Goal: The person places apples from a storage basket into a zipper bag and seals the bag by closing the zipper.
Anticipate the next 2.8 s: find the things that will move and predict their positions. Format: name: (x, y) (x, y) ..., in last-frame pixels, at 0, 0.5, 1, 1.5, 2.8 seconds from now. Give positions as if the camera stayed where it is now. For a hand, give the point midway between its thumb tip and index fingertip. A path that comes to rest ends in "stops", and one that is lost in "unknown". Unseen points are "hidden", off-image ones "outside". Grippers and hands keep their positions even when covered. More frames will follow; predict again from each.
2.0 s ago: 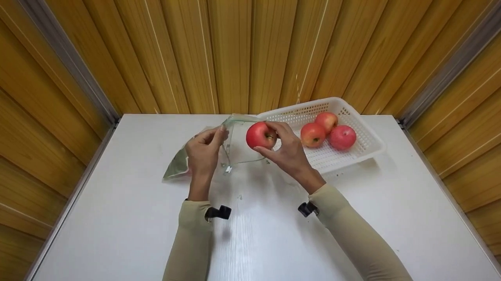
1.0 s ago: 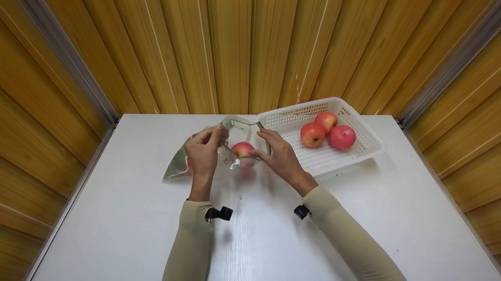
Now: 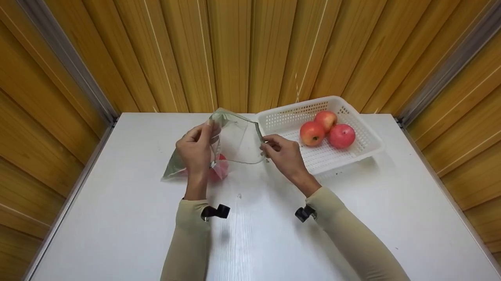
left hand: (215, 124) (197, 121) (214, 124) (220, 127) unknown
right hand: (266, 144) (266, 123) (266, 130) (269, 134) unknown

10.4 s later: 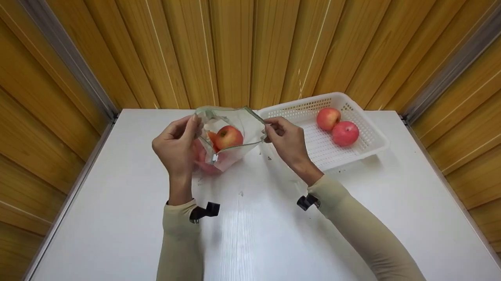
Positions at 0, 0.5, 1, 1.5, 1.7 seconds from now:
red-yellow apple: (229, 139) (229, 134) (234, 141) (237, 144) (238, 144)
right hand: (268, 128) (267, 116) (266, 120) (274, 126) unknown

